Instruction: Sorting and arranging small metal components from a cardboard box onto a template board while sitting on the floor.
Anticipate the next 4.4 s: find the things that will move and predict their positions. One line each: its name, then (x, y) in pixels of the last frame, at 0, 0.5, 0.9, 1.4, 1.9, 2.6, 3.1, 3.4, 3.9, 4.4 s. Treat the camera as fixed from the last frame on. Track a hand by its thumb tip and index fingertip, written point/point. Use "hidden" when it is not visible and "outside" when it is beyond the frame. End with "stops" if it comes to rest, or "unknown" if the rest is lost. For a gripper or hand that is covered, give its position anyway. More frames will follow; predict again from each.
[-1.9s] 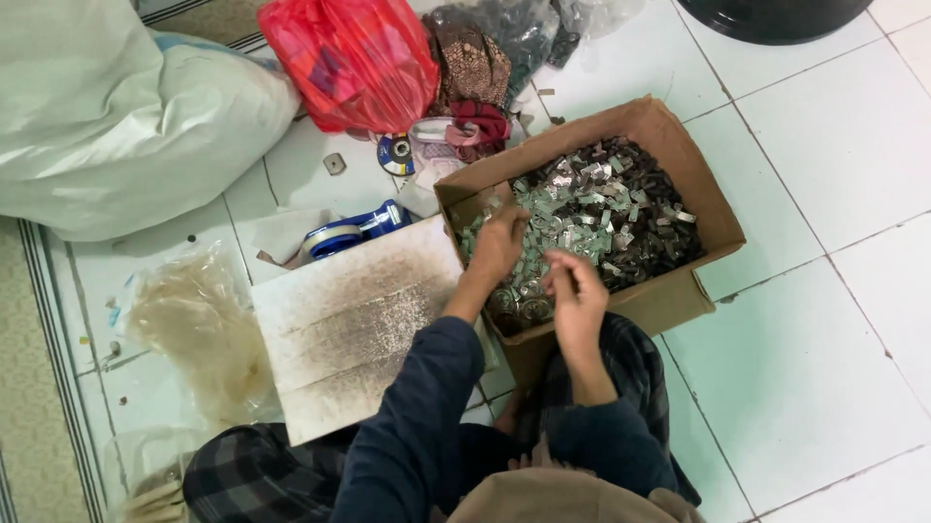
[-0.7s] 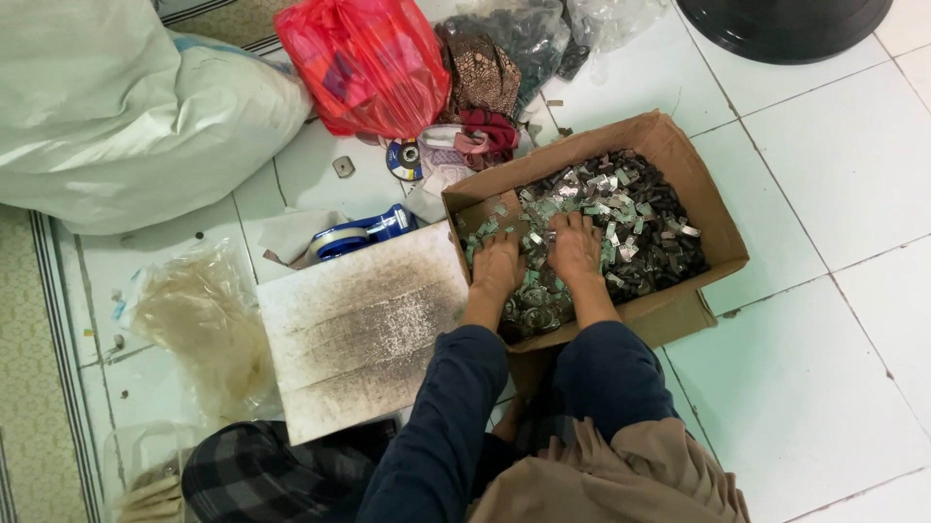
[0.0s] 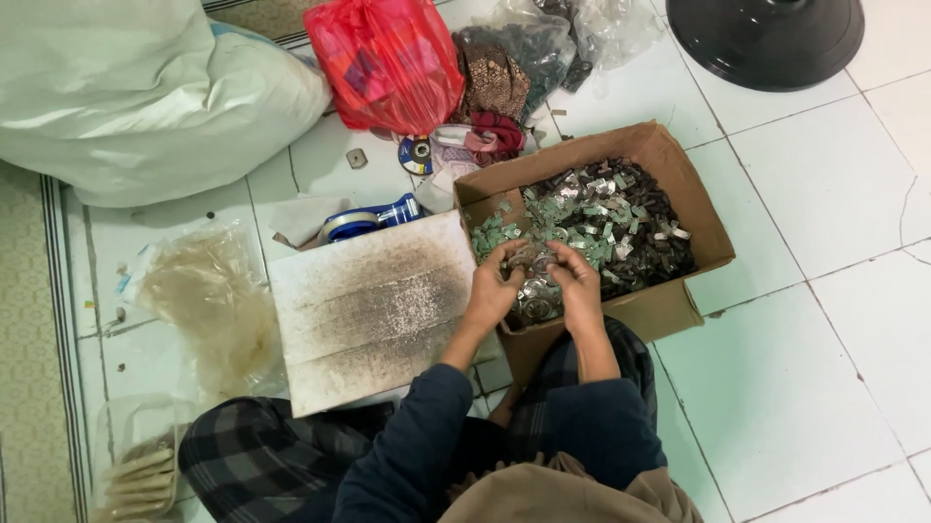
round metal disc: hidden hidden hidden (442, 254) (403, 255) (398, 261) stops
left hand: (522, 272)/(527, 240) (528, 284)/(528, 261) (538, 281)/(535, 264) (406, 262)/(404, 250) (392, 258)/(388, 250) (508, 280)/(510, 281) (507, 283)/(509, 276) (513, 284)/(513, 279) (515, 289)/(518, 293) (525, 286)/(538, 279)
right hand: (548, 269)/(547, 245) (553, 274)/(558, 261) (554, 278)/(558, 273) (456, 252)/(453, 236) (416, 259)/(417, 241) (534, 271)/(530, 254) (541, 276)/(526, 259) (537, 263)/(530, 252) (544, 256)/(543, 249) (554, 243)/(554, 236)

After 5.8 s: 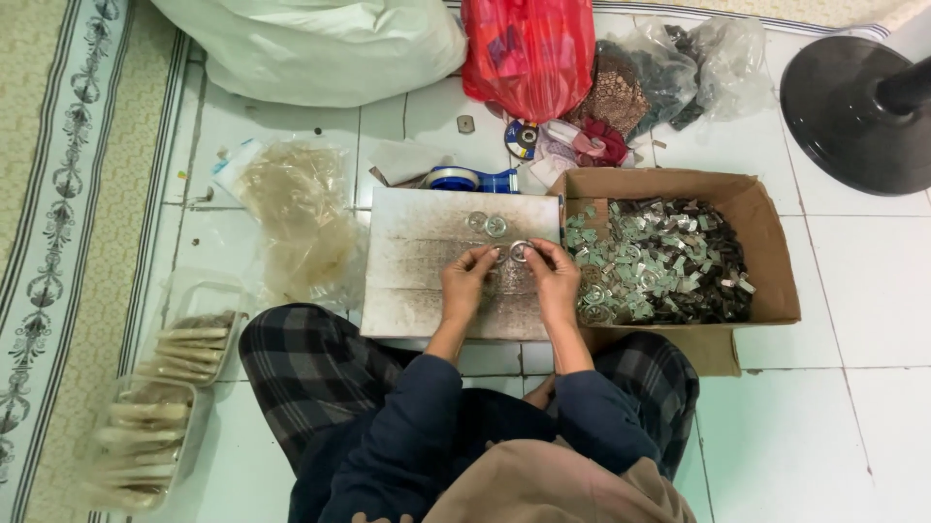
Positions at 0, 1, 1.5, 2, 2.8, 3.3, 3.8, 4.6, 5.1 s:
round metal disc: (493, 254) (461, 248) stops
round metal disc: (521, 251) (485, 250) stops
left hand: (496, 254)/(493, 250) (599, 254)/(610, 243) (581, 304)/(589, 290) (576, 296)/(583, 288) (457, 275)/(458, 254) (480, 262)/(487, 242) (566, 266)/(563, 255) (568, 270)/(567, 270) (595, 258)/(587, 253)
right hand: (525, 251)/(529, 240) (629, 247)/(630, 239) (639, 289)/(646, 276) (641, 280)/(647, 276) (492, 272)/(499, 268) (514, 253)/(522, 249) (589, 273)/(587, 256) (596, 278)/(590, 270) (615, 260)/(626, 260)

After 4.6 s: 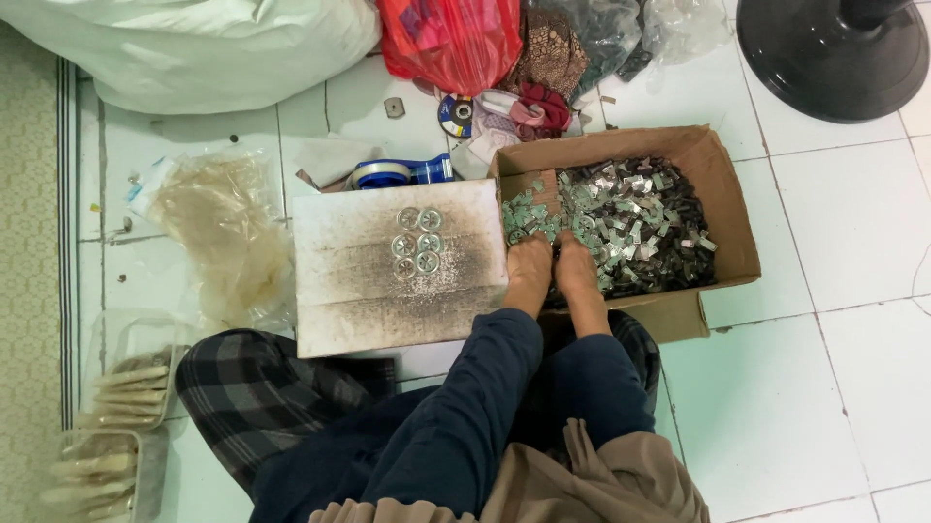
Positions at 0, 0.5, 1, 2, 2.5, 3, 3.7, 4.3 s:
round metal disc: hidden hidden (592, 228) (439, 276) (435, 289) stops
left hand: (535, 248)/(535, 247) (557, 234)/(549, 229) (561, 234)/(561, 231) (410, 277)/(400, 258) (549, 237)/(557, 222) (531, 256)/(527, 255) (553, 241)/(555, 235) (422, 305)/(424, 288)
right hand: (563, 254)/(557, 246) (580, 233)/(591, 232) (596, 231)/(606, 227) (437, 278)/(443, 262) (577, 234)/(577, 225) (561, 256)/(553, 226) (569, 241)/(567, 238) (511, 270)/(510, 255)

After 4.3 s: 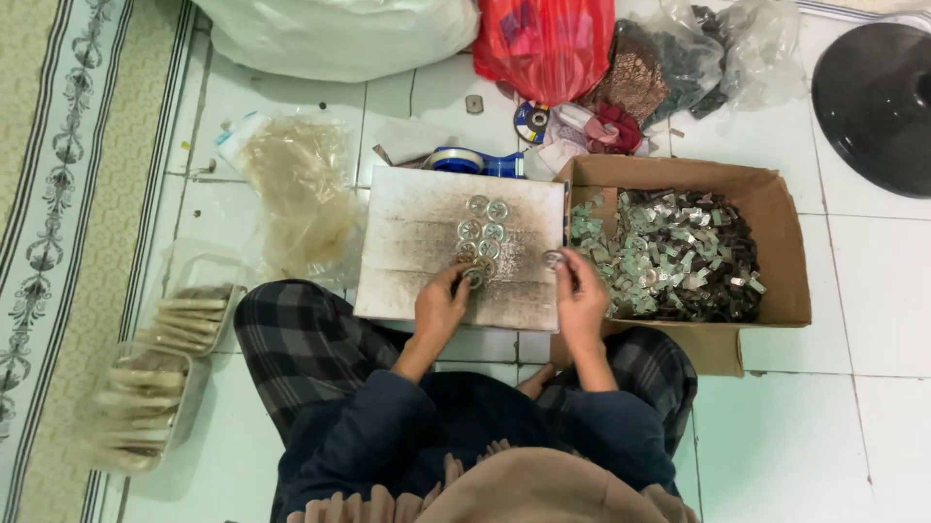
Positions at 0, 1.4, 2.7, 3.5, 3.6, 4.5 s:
round metal disc: (474, 278) (440, 298) stops
round metal disc: (554, 260) (459, 303) stops
small clear plastic bag: hidden hidden (287, 252) (305, 313) (310, 302) (387, 301)
left hand: (468, 283)/(472, 268) (318, 265)/(323, 249) (288, 289)/(302, 273) (202, 268)/(187, 241) (202, 254)/(190, 228) (313, 278)/(307, 280)
right hand: (558, 264)/(560, 249) (346, 265)/(335, 254) (324, 272)/(307, 251) (404, 316)/(398, 282) (408, 313)/(405, 279) (429, 307)/(431, 279)

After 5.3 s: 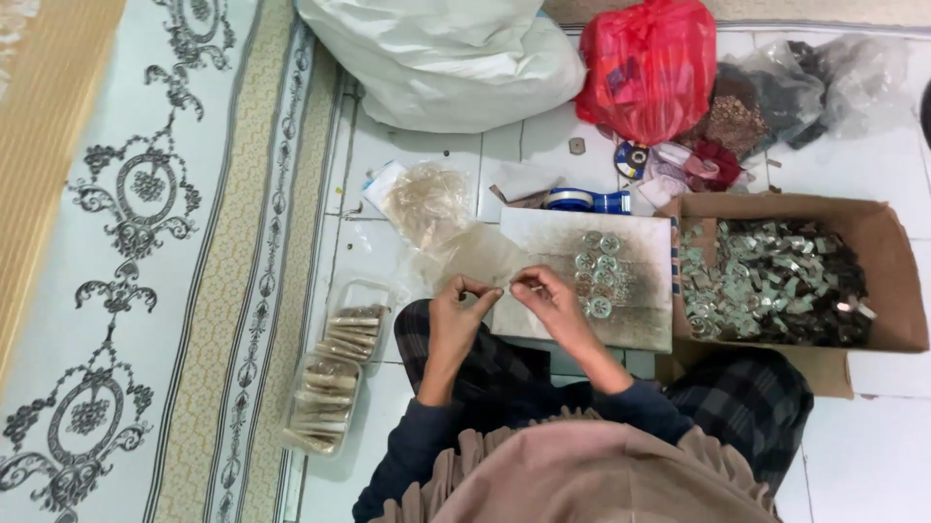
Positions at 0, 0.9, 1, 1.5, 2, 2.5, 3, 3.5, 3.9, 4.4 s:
round metal disc: (592, 240) (592, 240) (592, 240) (592, 240) (592, 240) (592, 240) (588, 243) (573, 244) (537, 250) hidden
round metal disc: (610, 244) (610, 244) (610, 244) (610, 244) (610, 244) (605, 239) (595, 243) (577, 245) (538, 250) hidden
round metal disc: (599, 307) (602, 298) (602, 297) (601, 291) (559, 265) hidden hidden hidden hidden hidden
small clear plastic bag: (480, 264) (492, 256) (493, 257) (496, 263) (496, 271) (499, 266) (506, 269) (512, 263) (515, 263) (506, 252)
left hand: (497, 292)/(485, 296) (540, 275)/(540, 260) (545, 276)/(545, 261) (550, 279)/(552, 263) (550, 276)/(553, 256) (531, 270)/(546, 254) (519, 270)/(523, 241) (528, 260)/(534, 235) (523, 258)/(524, 228) (502, 261)/(505, 225)
right hand: (513, 289)/(515, 279) (594, 304)/(610, 280) (593, 304)/(608, 280) (600, 294)/(610, 284) (568, 271)/(569, 234) (594, 240)/(612, 229) (580, 249)/(598, 237) (559, 247)/(574, 214) (547, 239)/(544, 209) (593, 278)/(598, 247)

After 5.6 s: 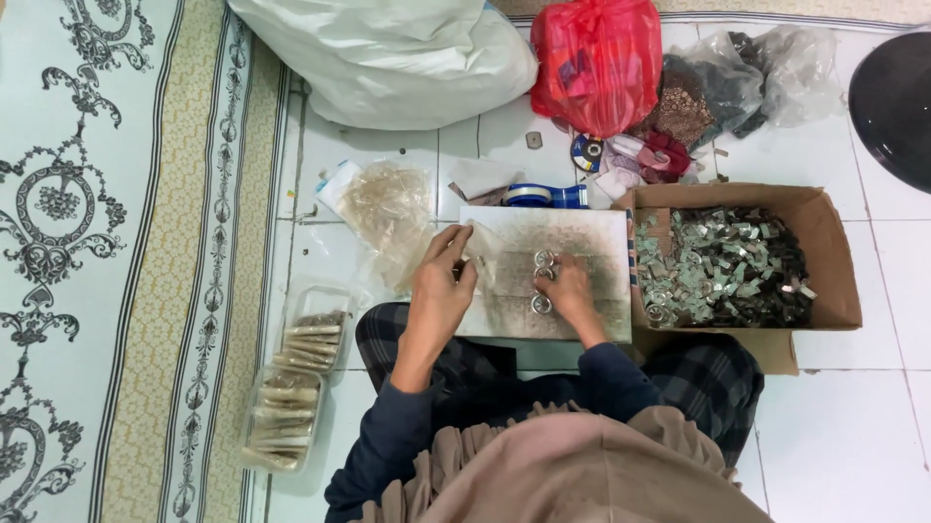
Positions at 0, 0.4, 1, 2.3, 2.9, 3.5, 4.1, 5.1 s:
round metal disc: (540, 304) (540, 304) (540, 304) (547, 256) (508, 251) hidden hidden hidden
small clear plastic bag: (477, 273) (498, 277) (504, 278) (497, 279) (489, 280) (498, 267) (518, 255) (530, 251)
left hand: (472, 263)/(472, 226) (488, 275)/(495, 239) (493, 273)/(498, 238) (485, 287)/(489, 248) (481, 279)/(480, 240) (484, 268)/(476, 229) (469, 290)/(465, 262) (482, 297)/(473, 272)
right hand: (536, 279)/(556, 261) (536, 286)/(551, 269) (542, 258)/(556, 236) (540, 264)/(548, 246) (500, 261)/(510, 212) (493, 302)/(507, 258) (532, 251)/(525, 236) (524, 249)/(522, 245)

